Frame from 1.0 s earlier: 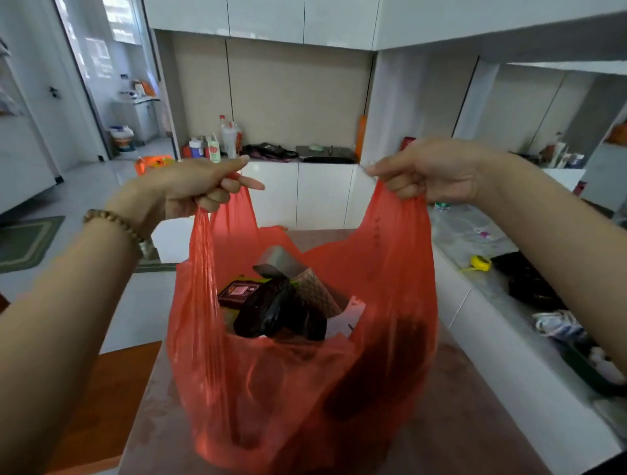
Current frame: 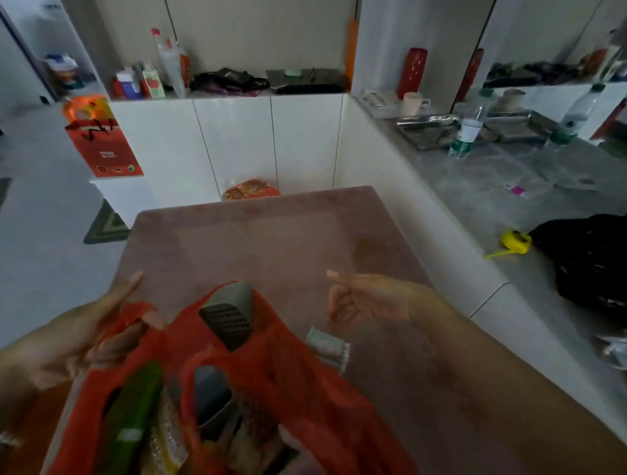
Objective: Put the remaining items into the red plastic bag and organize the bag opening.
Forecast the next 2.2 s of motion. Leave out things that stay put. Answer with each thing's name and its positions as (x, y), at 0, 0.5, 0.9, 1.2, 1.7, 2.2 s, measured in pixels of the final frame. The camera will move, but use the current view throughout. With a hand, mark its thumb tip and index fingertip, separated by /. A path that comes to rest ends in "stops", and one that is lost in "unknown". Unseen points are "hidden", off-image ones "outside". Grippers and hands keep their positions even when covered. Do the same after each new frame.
pale green cotton swab container: (328, 350) (326, 352) (328, 319) (188, 312) outside outside
right hand: (327, 275)/(324, 312) (316, 352)/(329, 356) (323, 321)/(335, 323) (247, 261)/(206, 270) (200, 462)/(239, 403) outside/(264, 431)

